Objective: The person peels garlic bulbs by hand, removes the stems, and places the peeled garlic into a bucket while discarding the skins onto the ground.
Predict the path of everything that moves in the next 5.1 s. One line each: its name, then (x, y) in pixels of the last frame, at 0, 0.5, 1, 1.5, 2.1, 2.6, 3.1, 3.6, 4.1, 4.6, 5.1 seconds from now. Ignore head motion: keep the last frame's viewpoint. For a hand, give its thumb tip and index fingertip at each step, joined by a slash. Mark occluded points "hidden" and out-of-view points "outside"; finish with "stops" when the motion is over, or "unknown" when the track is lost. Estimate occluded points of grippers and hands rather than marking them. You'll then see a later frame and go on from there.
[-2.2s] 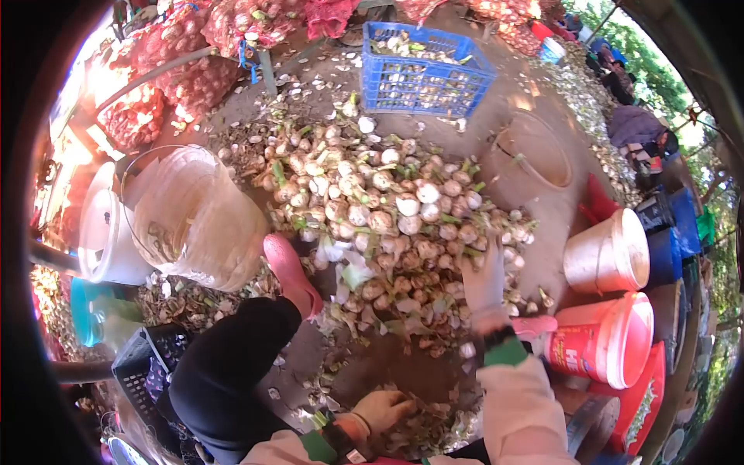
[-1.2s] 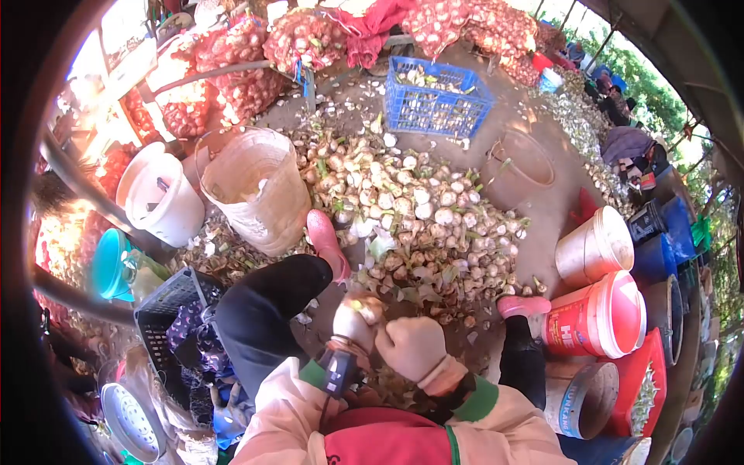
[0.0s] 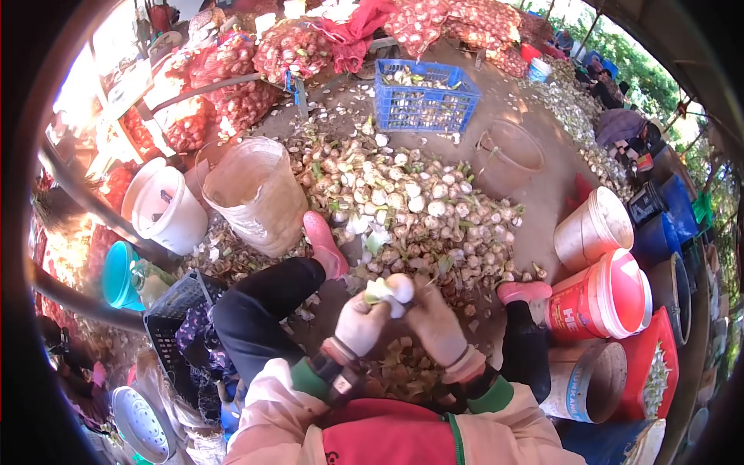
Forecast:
large white garlic bulb: (395, 289) (403, 313) (420, 364) (367, 360) (471, 355) (505, 310) hidden hidden hidden hidden hidden
left hand: (398, 314)/(411, 307) (410, 338)/(390, 306) (325, 296)/(331, 302) (365, 334)/(380, 336) (441, 367)/(438, 365) (493, 308)/(491, 309) (427, 278)/(428, 266) (398, 345)/(395, 332) (388, 313)/(392, 310) (397, 338)/(393, 324) (423, 289)/(434, 273)
right hand: (417, 294)/(410, 294) (419, 307)/(413, 289) (446, 366)/(447, 352) (385, 376)/(389, 368) (491, 373)/(500, 367) (519, 320)/(516, 313) (635, 358)/(643, 348) (418, 341)/(413, 327) (446, 313)/(450, 309) (424, 387)/(420, 382) (457, 259)/(459, 247)

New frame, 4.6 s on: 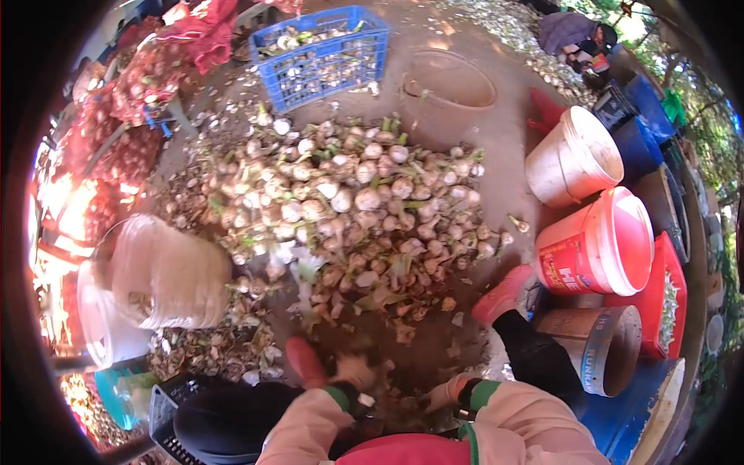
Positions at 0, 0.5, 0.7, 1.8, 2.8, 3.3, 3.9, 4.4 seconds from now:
small garlic bulb with green stem: hidden hidden hidden (363, 369) (410, 410) (404, 426) (365, 428) (337, 346)
left hand: (376, 368)/(366, 350) (383, 309)/(390, 285) (379, 324)/(384, 312) (342, 348)/(359, 338) (391, 402)/(400, 391) (302, 401)/(313, 397) (300, 406)/(313, 397) (316, 361)/(322, 356)
right hand: (423, 407)/(418, 397) (413, 262)/(412, 244) (407, 284)/(404, 270) (370, 378)/(372, 371) (414, 416)/(414, 412) (412, 405)/(382, 412) (376, 428)/(356, 405) (340, 348)/(331, 345)

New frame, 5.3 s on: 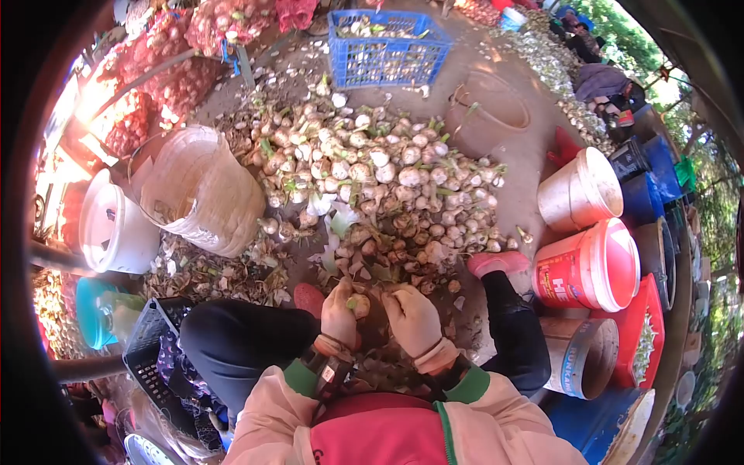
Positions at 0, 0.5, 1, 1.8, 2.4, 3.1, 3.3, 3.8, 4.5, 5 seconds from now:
garlic bulb with green stem: (359, 306) (390, 331) (420, 338) (447, 313) (387, 329) (147, 164) (195, 170) hidden hidden hidden
garlic bulb with green stem: hidden hidden hidden hidden hidden hidden hidden (369, 307) (436, 344) (413, 313)
left hand: (348, 283)/(363, 291) (376, 308)/(398, 312) (402, 336)/(420, 344) (449, 357)/(451, 351) (382, 335)/(391, 324) (340, 298)/(348, 298) (356, 298)/(364, 299) (356, 291)/(369, 298) (423, 336)/(431, 337) (407, 342)/(417, 338)
right hand: (379, 304)/(383, 302) (409, 360)/(422, 339) (430, 338)/(419, 328) (453, 330)/(459, 303) (406, 332)/(409, 320) (365, 249)/(367, 239) (397, 264)/(395, 253) (388, 306)/(397, 311) (437, 352)/(454, 336) (418, 334)/(425, 306)

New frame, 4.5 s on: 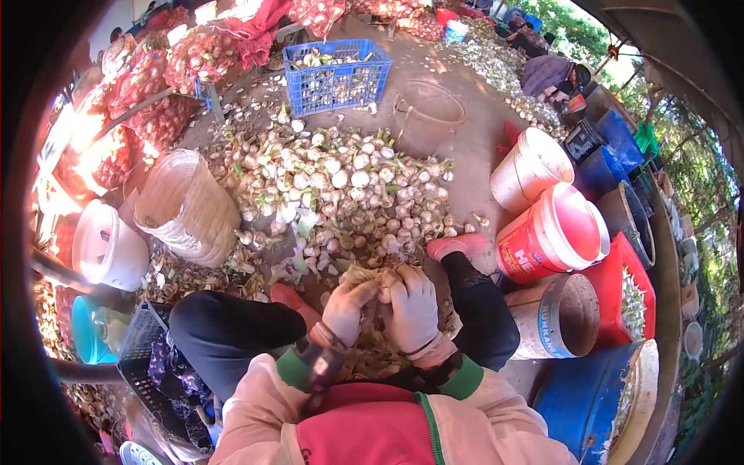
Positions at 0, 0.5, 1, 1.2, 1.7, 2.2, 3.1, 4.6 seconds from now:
garlic bulb with green stem: (379, 286) (355, 260) (350, 282) (356, 288) (373, 298) (547, 269) hidden hidden
small garlic bulb with green stem: hidden hidden hidden hidden hidden hidden (335, 286) (400, 286)
left hand: (366, 280)/(375, 283) (354, 289)/(361, 283) (343, 292)/(347, 265) (351, 297)/(353, 271) (357, 288)/(365, 280) (370, 340)/(375, 337) (330, 267)/(344, 278) (311, 266)/(321, 270)
right hand: (384, 297)/(388, 271) (360, 276)/(366, 256) (359, 282)/(361, 264) (374, 293)/(372, 291) (390, 310)/(391, 297) (466, 260)/(473, 248) (347, 296)/(360, 307) (402, 263)/(381, 265)

